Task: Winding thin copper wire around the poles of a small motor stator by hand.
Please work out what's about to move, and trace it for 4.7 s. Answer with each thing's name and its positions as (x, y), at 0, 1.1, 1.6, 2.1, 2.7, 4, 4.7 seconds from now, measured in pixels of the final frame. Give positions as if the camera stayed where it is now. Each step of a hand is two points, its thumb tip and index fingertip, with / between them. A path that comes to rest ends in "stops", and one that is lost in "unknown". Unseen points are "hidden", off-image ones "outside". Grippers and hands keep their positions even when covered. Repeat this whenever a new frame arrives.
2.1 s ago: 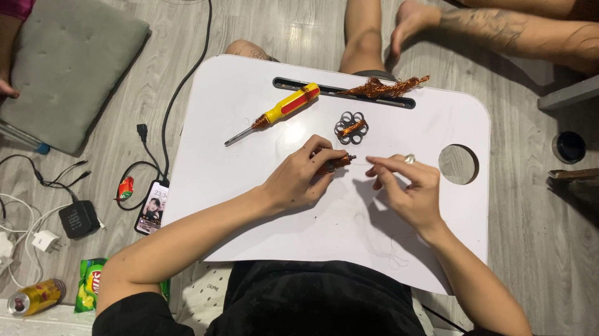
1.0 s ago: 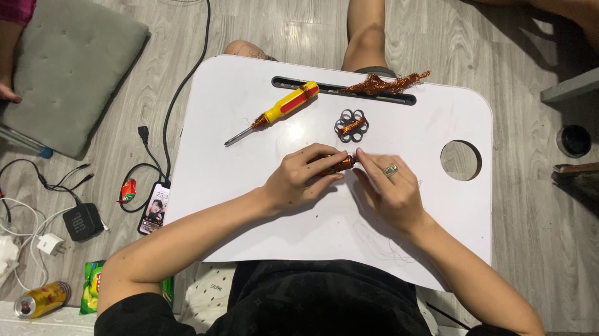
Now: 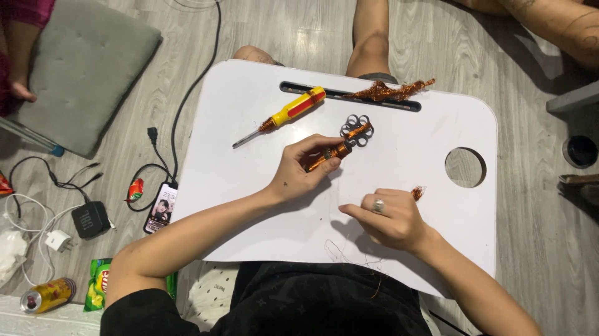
dark cylindrical spool wound with copper wire: (328, 156) (328, 160) (315, 168) (309, 178) (313, 181) (318, 191) (324, 189)
thin copper wire strand: (339, 191) (360, 166) (347, 173) (357, 182) (357, 177) (354, 178) (349, 199)
left hand: (340, 160)/(343, 139) (339, 170)/(344, 146) (321, 154)/(336, 144) (342, 183)/(337, 181) (342, 182)/(347, 174) (344, 182)/(349, 175) (346, 184)/(353, 182)
right hand: (354, 206)/(346, 208) (382, 164)/(377, 160) (372, 178)/(366, 177) (379, 186)/(372, 172) (375, 179)/(377, 169) (361, 185)/(362, 175) (355, 196)/(354, 198)

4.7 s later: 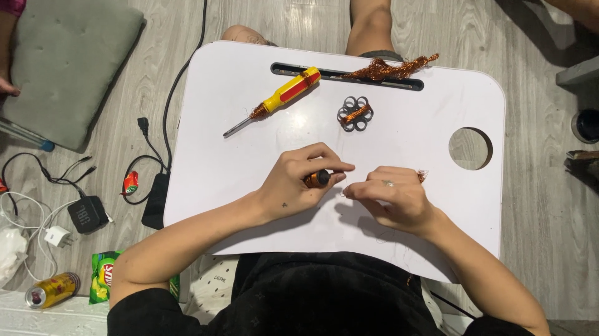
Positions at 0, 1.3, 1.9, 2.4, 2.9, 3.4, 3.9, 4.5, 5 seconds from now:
dark cylindrical spool wound with copper wire: (317, 178) (313, 184) (305, 178) (316, 185) (317, 186) (321, 192) (318, 193) (301, 165) (289, 161)
thin copper wire strand: (344, 189) (368, 163) (367, 172) (354, 177) (350, 197) (355, 201) (347, 183) (351, 171) (361, 150)
left hand: (341, 172)/(348, 170) (334, 178)/(342, 184) (345, 190)/(348, 160) (345, 180)/(350, 177) (343, 192)/(343, 193) (344, 203)/(340, 202) (340, 185)/(339, 187) (333, 167)/(339, 167) (326, 164)/(323, 164)
right hand: (351, 185)/(349, 188) (394, 144)/(394, 141) (379, 157)/(375, 156) (357, 172)/(355, 167) (369, 180)/(358, 189) (366, 191)/(366, 195) (363, 181)/(346, 174) (362, 176)/(358, 174) (392, 147)/(400, 146)

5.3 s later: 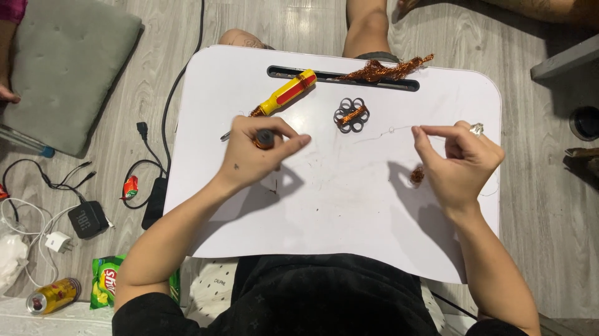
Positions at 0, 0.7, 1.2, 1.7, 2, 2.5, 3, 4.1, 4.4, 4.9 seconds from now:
dark cylindrical spool wound with copper wire: (263, 139) (219, 105) (284, 163) (287, 170) (287, 169) (299, 179) (305, 184) (307, 180) (308, 180) (311, 189)
thin copper wire strand: (365, 139) (327, 120) (358, 151) (348, 171) (347, 170) (349, 174) (347, 183) (347, 187) stops
left hand: (304, 142)/(298, 147) (252, 84)/(252, 89) (330, 173)/(327, 120) (329, 163)/(331, 161) (330, 166)/(331, 161) (334, 173)/(342, 170) (338, 178)/(342, 174) (341, 178)/(344, 179) (341, 180)/(346, 180) (347, 195)/(352, 182)
right hand: (417, 129)/(423, 133) (438, 123)/(439, 118) (384, 159)/(389, 157) (370, 172)/(365, 173) (362, 171)/(360, 173) (357, 175)/(351, 174) (359, 178)/(353, 182) (360, 190)/(354, 191) (360, 190)/(355, 189) (354, 188)/(358, 192)

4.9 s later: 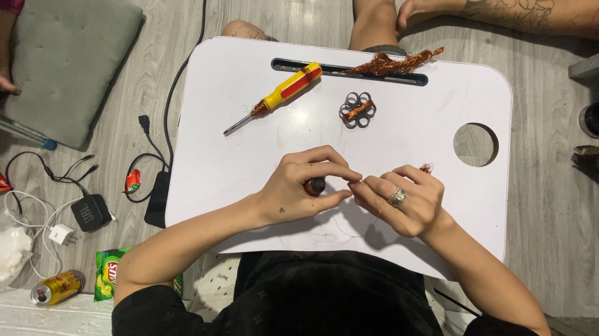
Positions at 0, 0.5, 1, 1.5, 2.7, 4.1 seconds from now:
dark cylindrical spool wound with copper wire: (314, 186) (312, 181) (308, 178) (309, 180) (304, 167) (309, 174)
thin copper wire strand: (355, 186) (354, 181) (348, 176) stops
left hand: (351, 192)/(357, 180) (342, 180)/(353, 180) (341, 170)/(351, 165) (341, 174)/(346, 174) (341, 180)/(341, 159) (344, 177)/(341, 157)
right hand: (359, 185)/(362, 189) (358, 179)/(360, 182) (356, 182)/(357, 183) (356, 184)/(354, 181) stops

